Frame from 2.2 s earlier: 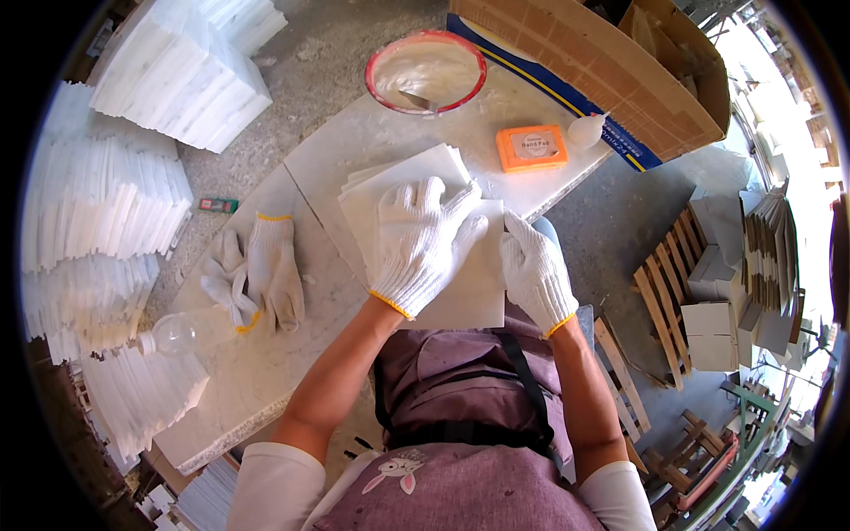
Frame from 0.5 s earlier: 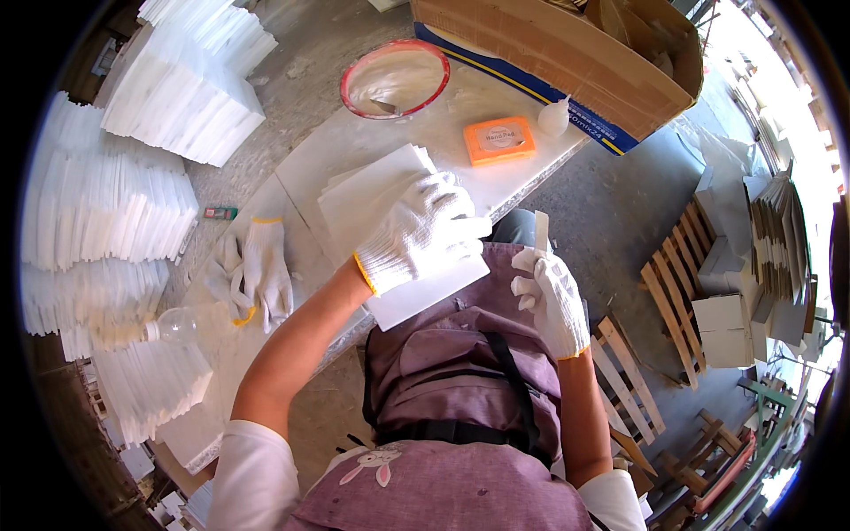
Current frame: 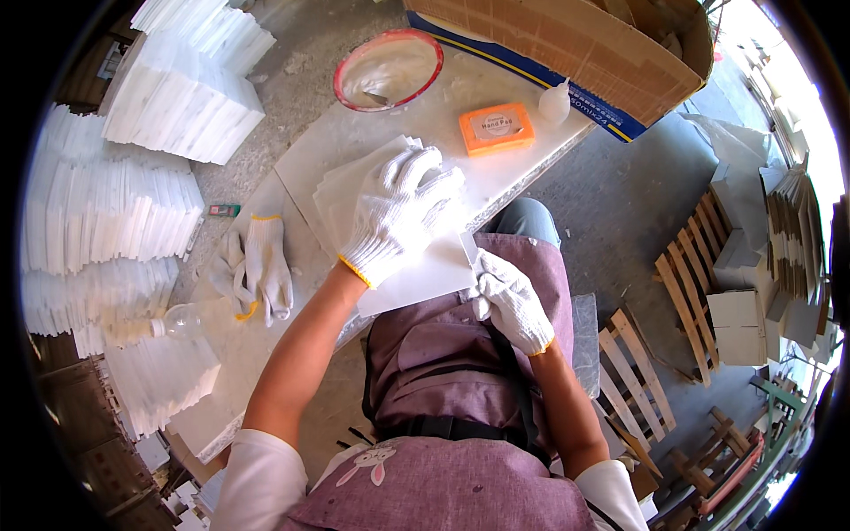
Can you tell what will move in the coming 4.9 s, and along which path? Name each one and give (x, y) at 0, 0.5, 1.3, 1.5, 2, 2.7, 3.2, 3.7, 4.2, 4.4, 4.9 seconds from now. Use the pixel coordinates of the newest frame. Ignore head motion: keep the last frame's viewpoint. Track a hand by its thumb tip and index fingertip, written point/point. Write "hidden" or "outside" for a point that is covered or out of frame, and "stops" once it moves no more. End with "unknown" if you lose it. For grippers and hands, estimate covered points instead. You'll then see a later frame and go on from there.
thin metal scraper blade: (471, 254) (473, 250) (484, 254) (485, 255) (482, 255) (477, 247) (490, 273) (521, 249) (501, 257) (477, 275) (564, 275)
left hand: (447, 208)/(457, 179) (448, 205)/(456, 183) (457, 201)/(457, 179) (458, 200)/(454, 180) (459, 200)/(453, 181) (456, 198)/(452, 181) (453, 199)/(451, 179) (442, 210)/(440, 178) (466, 299)/(466, 262) (485, 300)/(487, 286) (448, 320)/(446, 280)
right hand: (481, 276)/(467, 254) (484, 277)/(470, 250) (494, 298)/(494, 260) (493, 300)/(493, 261) (495, 307)/(491, 260) (481, 298)/(481, 253) (495, 307)/(490, 283) (509, 279)/(487, 269) (511, 295)/(497, 279) (506, 314)/(498, 301) (569, 295)/(562, 286)

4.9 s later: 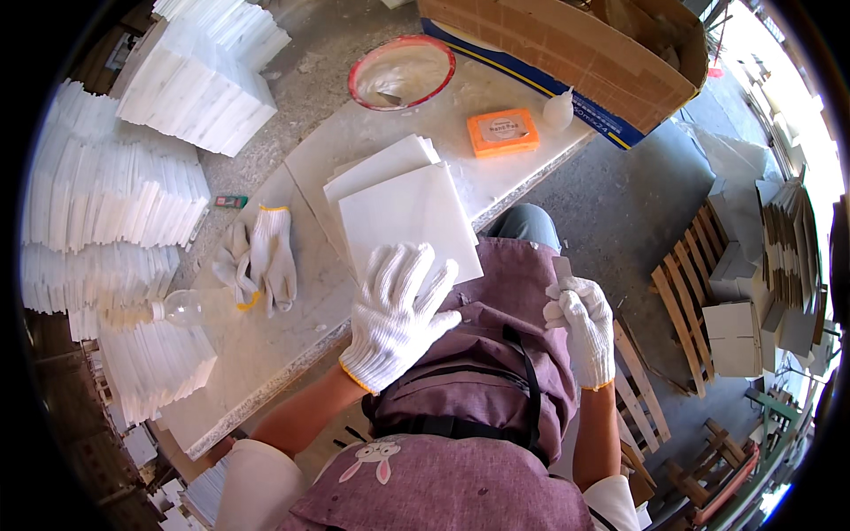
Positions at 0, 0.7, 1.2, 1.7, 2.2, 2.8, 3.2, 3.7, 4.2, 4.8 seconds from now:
white square marble tile: (408, 232) (388, 228) (421, 250) (417, 255) (416, 253) (414, 254) (413, 253) (414, 254) (415, 257) (409, 243)
thin metal scraper blade: (563, 273) (548, 229) (520, 203) (456, 207) (447, 223) (459, 227) (460, 228) (452, 227) (486, 278) (579, 254)
left hand: (450, 315)/(451, 273) (374, 219)/(389, 186) (431, 202)/(432, 194) (426, 192)/(430, 182) (430, 192)/(436, 185) (434, 195)/(437, 187) (435, 193)/(440, 185) (436, 194)/(440, 186) (436, 196)/(436, 186) (417, 186)/(415, 174)
right hand: (569, 293)/(561, 285) (558, 258)/(542, 247) (542, 223)/(531, 201) (496, 195)/(471, 187) (507, 204)/(459, 200) (519, 217)/(473, 202) (520, 219)/(478, 204) (518, 218)/(475, 206) (537, 266)/(504, 255) (587, 279)/(584, 254)

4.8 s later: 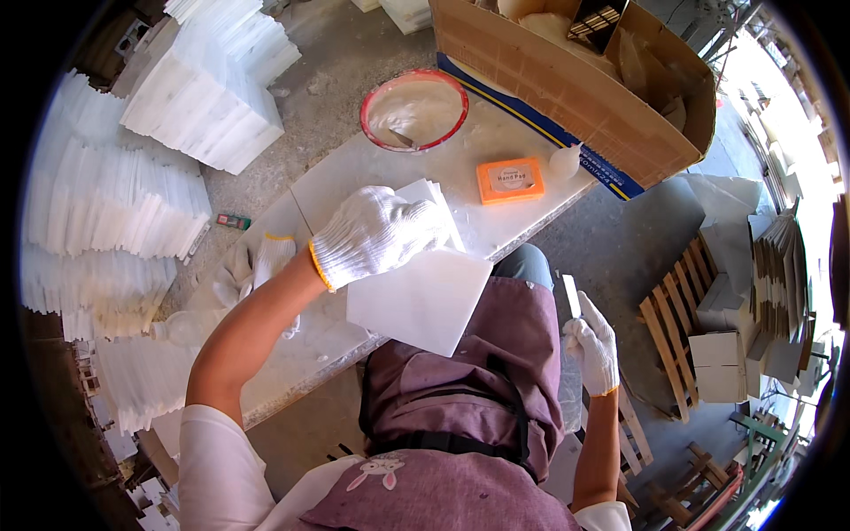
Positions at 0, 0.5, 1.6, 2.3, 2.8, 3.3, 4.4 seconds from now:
white square marble tile: (418, 292) (391, 275) (384, 301) (379, 284) (382, 300) stops
thin metal scraper blade: (572, 297) (503, 240) (401, 310) (402, 336) (392, 298) (388, 311) (394, 319)
left hand: (427, 234)/(426, 222) (379, 255)/(371, 216) (348, 303)/(362, 278) (358, 299)/(355, 270) (353, 299)/(355, 280) (351, 303)/(355, 283) (357, 311)/(356, 289)
right hand: (579, 322)/(577, 297) (516, 261)/(503, 252) (443, 313)/(403, 290) (471, 333)/(435, 319) (463, 304)/(417, 269) (455, 314)/(416, 287) (470, 314)/(424, 294)

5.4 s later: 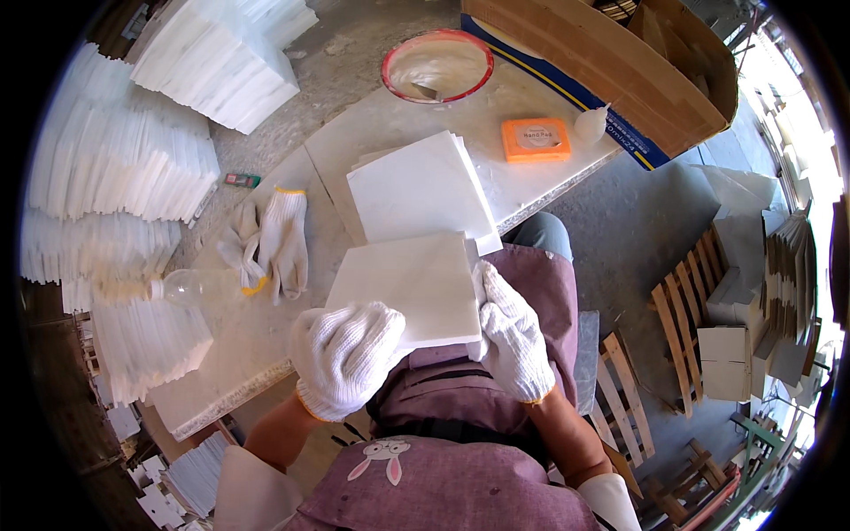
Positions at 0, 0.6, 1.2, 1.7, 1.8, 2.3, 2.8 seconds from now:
white square marble tile: (405, 289) (407, 295) (412, 296) (421, 270) (422, 259) (428, 247) (430, 249)
thin metal scraper blade: (473, 260) (470, 277) (479, 288) (544, 278) (540, 291) (511, 283) (511, 277)
left hand: (384, 343)/(395, 319) (401, 353)/(395, 337) (412, 355)/(405, 347) (429, 329)/(438, 307) (433, 314)/(447, 292) (432, 296)/(457, 264) (436, 295)/(458, 263)
right hand: (482, 310)/(471, 271) (485, 326)/(473, 284) (469, 343)/(470, 292) (537, 328)/(525, 291) (534, 330)/(522, 304) (518, 327)/(526, 278) (520, 322)/(525, 277)

